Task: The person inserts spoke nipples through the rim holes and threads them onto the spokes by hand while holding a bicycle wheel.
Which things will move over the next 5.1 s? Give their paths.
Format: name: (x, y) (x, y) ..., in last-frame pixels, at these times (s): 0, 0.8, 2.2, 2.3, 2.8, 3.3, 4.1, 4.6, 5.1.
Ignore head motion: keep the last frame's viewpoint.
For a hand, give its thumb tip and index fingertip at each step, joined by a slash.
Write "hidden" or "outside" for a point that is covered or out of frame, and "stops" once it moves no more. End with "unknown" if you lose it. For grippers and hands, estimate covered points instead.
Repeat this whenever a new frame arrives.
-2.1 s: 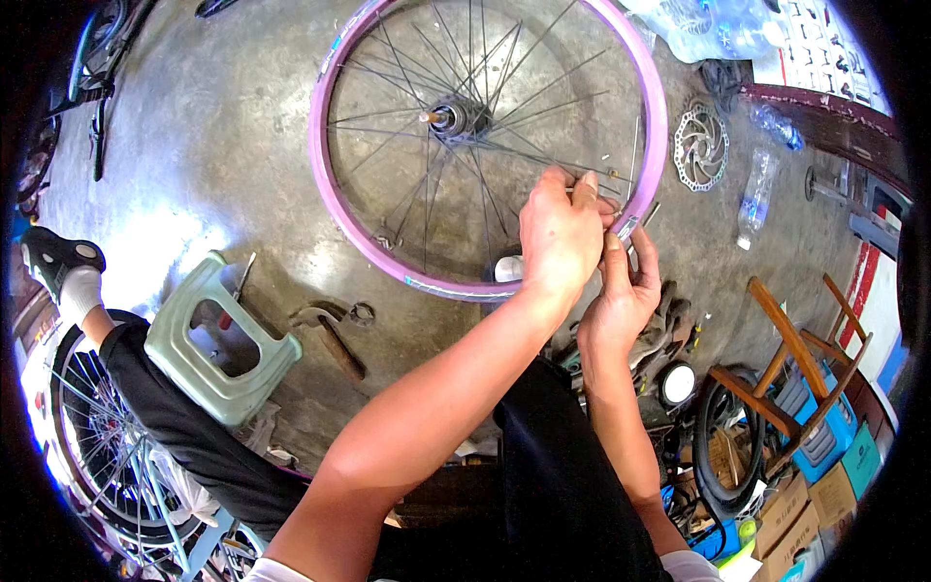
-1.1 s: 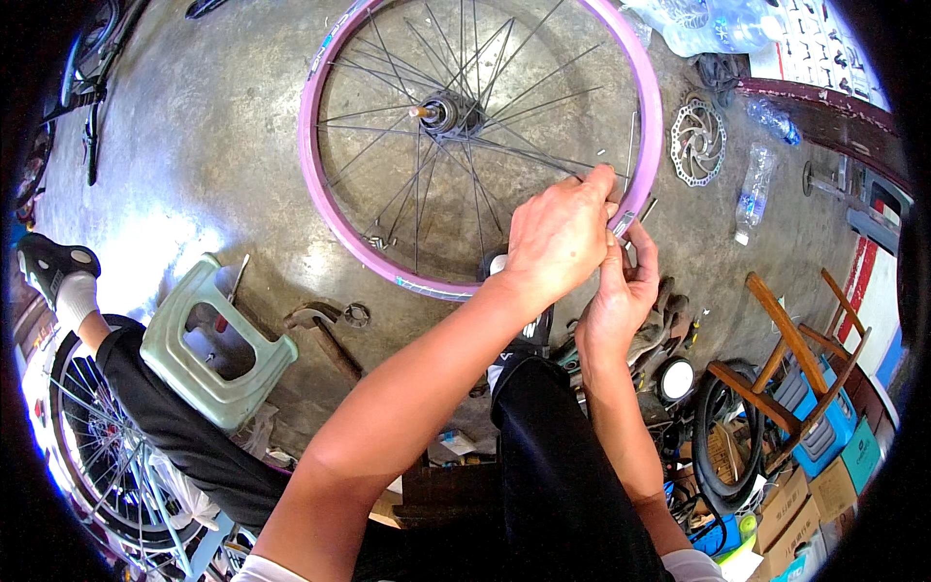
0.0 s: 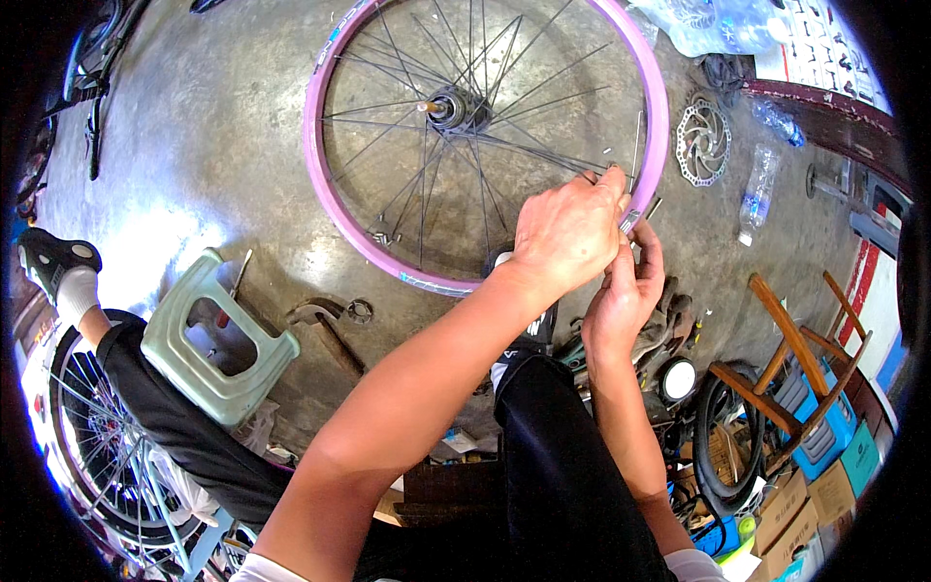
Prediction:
small silver spoke nipple: hidden hidden (397, 239) (502, 263) (604, 267) (658, 198) hidden hidden hidden
left hand: (617, 207)/(601, 199) (616, 203)/(601, 196) (392, 245)/(386, 242) (498, 267)/(488, 249) (597, 273)/(585, 238) (603, 181)/(594, 161) (619, 122)/(616, 120) (620, 188)/(613, 172) (599, 192)/(613, 204)
right hand: (620, 236)/(630, 216) (621, 233)/(631, 214) (624, 272)/(635, 247) (614, 275)/(639, 253) (611, 272)/(603, 266) (670, 201)/(659, 192) (669, 177)/(661, 181) (654, 207)/(643, 216) (651, 234)/(639, 228)

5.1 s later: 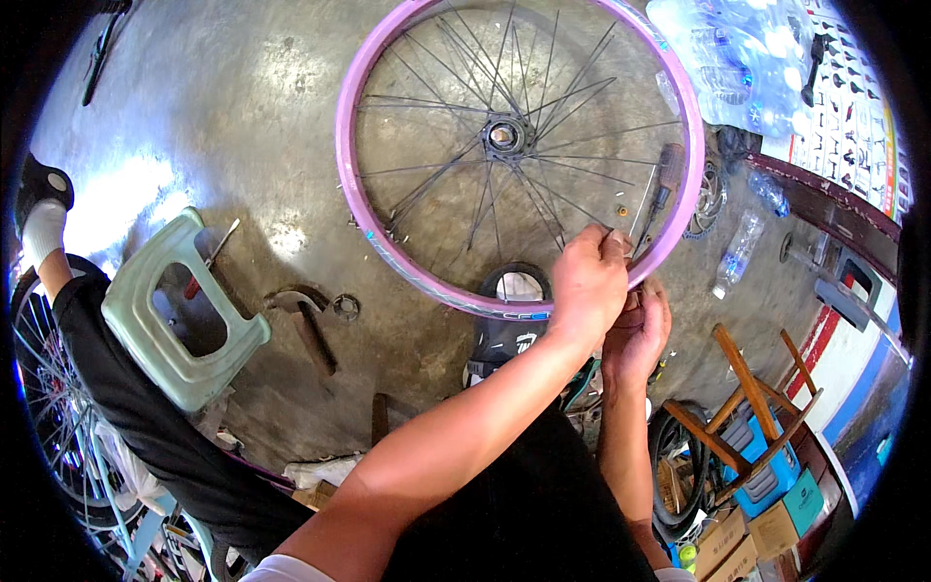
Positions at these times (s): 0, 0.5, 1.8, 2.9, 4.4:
left hand: (611, 234)/(619, 246) (612, 240)/(622, 250) (608, 245)/(620, 257) (610, 247)/(618, 256) (612, 255)/(623, 259)
right hand: (651, 280)/(640, 273) (657, 288)/(658, 279) (630, 288)/(633, 283) (631, 283)/(642, 279) (616, 289)/(627, 284)

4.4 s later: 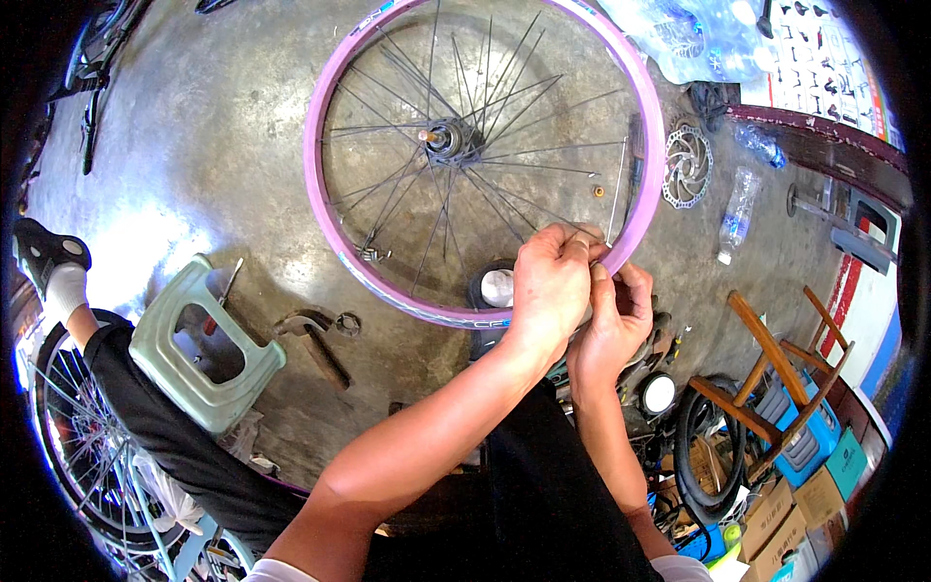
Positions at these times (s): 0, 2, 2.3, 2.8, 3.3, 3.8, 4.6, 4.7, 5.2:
left hand: (582, 237)/(597, 239) (590, 244)/(591, 236) (591, 246)/(591, 236) (591, 248)/(602, 239) (593, 247)/(601, 236) (597, 243)/(601, 232) (593, 249)/(603, 238) (589, 253)/(599, 239) (359, 219)/(340, 195)
right hand: (594, 271)/(605, 265) (600, 273)/(615, 260) (602, 272)/(617, 260) (601, 272)/(621, 257) (601, 271)/(624, 251) (601, 268)/(625, 249) (600, 269)/(622, 252) (600, 269)/(622, 251) (631, 243)/(634, 229)

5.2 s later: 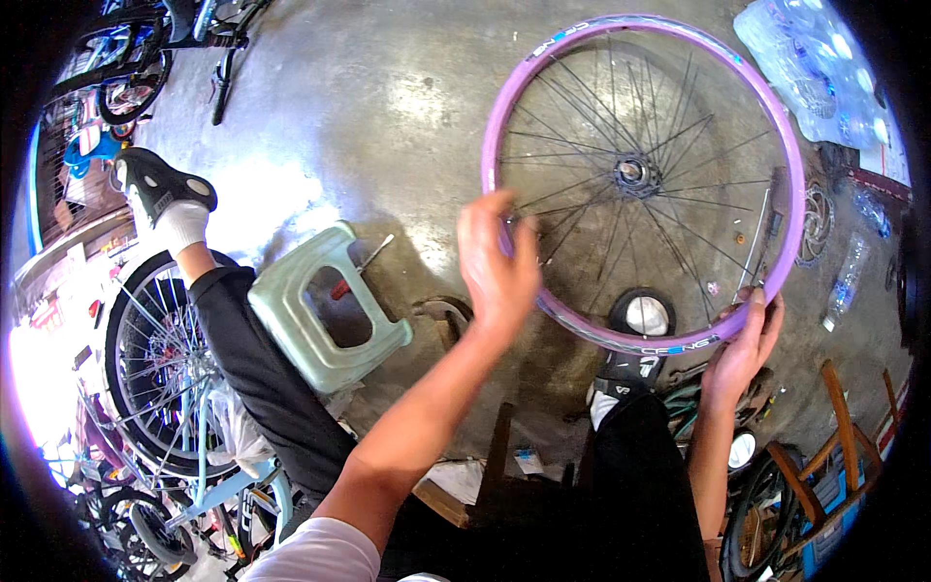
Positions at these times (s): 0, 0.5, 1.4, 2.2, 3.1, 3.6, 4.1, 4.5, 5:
left hand: (532, 223)/(519, 197) (504, 189)/(485, 157) (502, 190)/(483, 150) (515, 117)/(507, 84) (509, 119)/(508, 95) (495, 109)/(504, 99) (491, 174)/(487, 159) (475, 171)/(478, 159) (745, 264)/(761, 244)
right hand: (761, 294)/(764, 280) (768, 281)/(760, 274) (765, 285)/(754, 283) (774, 272)/(761, 277) (770, 274)/(759, 271) (772, 273)/(764, 265) (772, 274)/(765, 264) (766, 270)/(757, 264) (778, 285)/(774, 268)

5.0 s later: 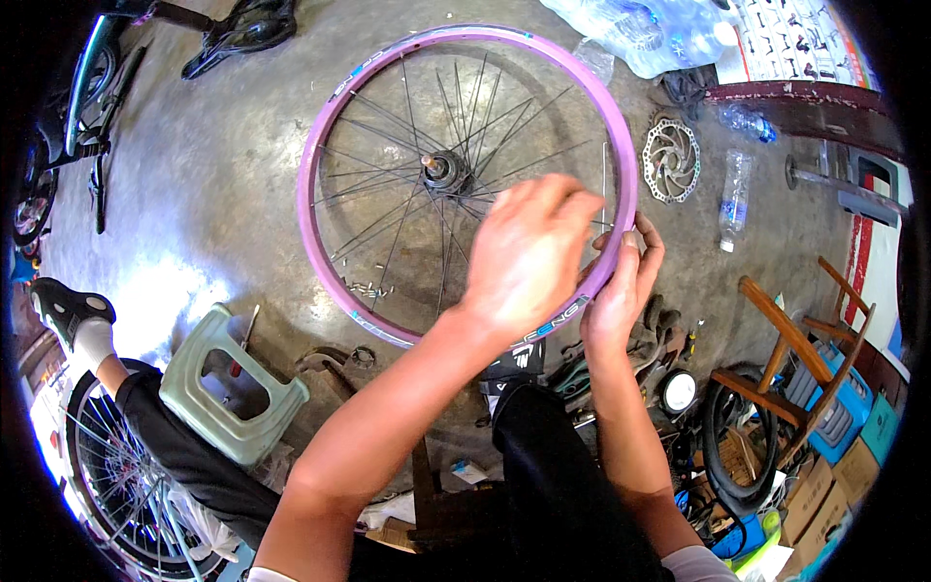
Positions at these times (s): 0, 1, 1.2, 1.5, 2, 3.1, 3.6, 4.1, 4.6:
left hand: (575, 231)/(587, 205) (594, 230)/(600, 223) (590, 233)/(595, 226) (591, 231)/(598, 223) (586, 230)/(598, 221) (588, 229)/(600, 221) (582, 243)/(588, 217) (351, 347)/(346, 334) (343, 274)/(331, 257)
right hand: (635, 235)/(631, 219) (630, 238)/(634, 222) (629, 240)/(634, 224) (629, 239)/(634, 224) (629, 239)/(633, 222) (630, 238)/(633, 222) (632, 236)/(633, 221) (639, 252)/(647, 231) (631, 283)/(635, 263)

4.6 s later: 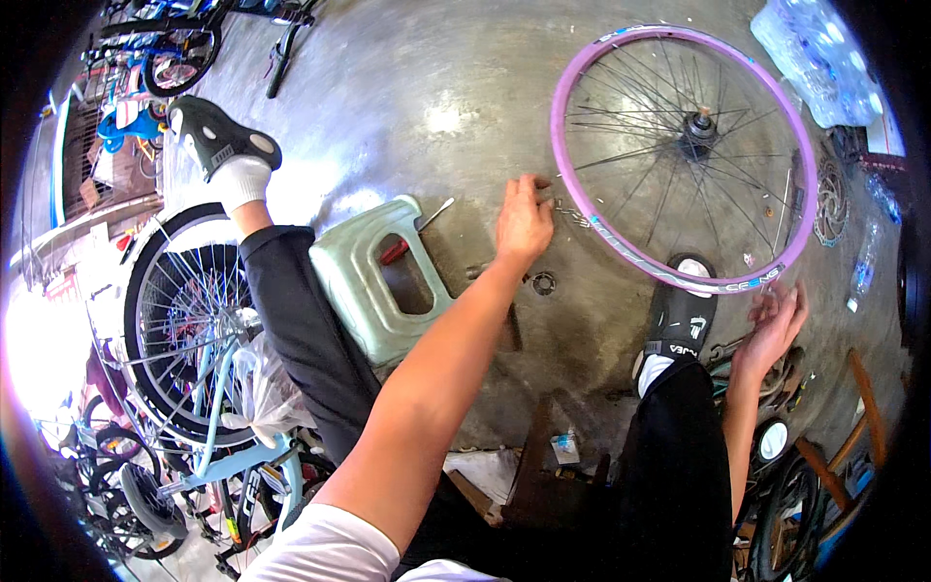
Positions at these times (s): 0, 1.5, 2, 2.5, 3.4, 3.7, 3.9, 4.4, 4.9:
bicycle wheel with pink rim: (688, 150) (688, 150) (688, 150) (688, 150) (685, 146) (665, 140) (651, 136) (648, 132) (645, 130)
small silver spoke nipple: hidden (567, 234) (698, 311) (838, 241) hidden hidden hidden hidden hidden
left hand: (547, 203)/(540, 185) (562, 229)/(559, 229) (695, 312)/(700, 312) (617, 277)/(617, 284) (595, 228)/(597, 238) (530, 173)/(527, 179) (507, 113)/(495, 116) (581, 82)/(563, 72) (684, 142)/(668, 126)
right hand: (792, 292)/(794, 279) (761, 328)/(763, 316) (710, 318)/(707, 303) (840, 252)/(832, 240) (799, 161)/(788, 183) (778, 208)/(766, 227) (737, 250)/(729, 267) (710, 261)/(708, 292) (708, 259)/(707, 290)

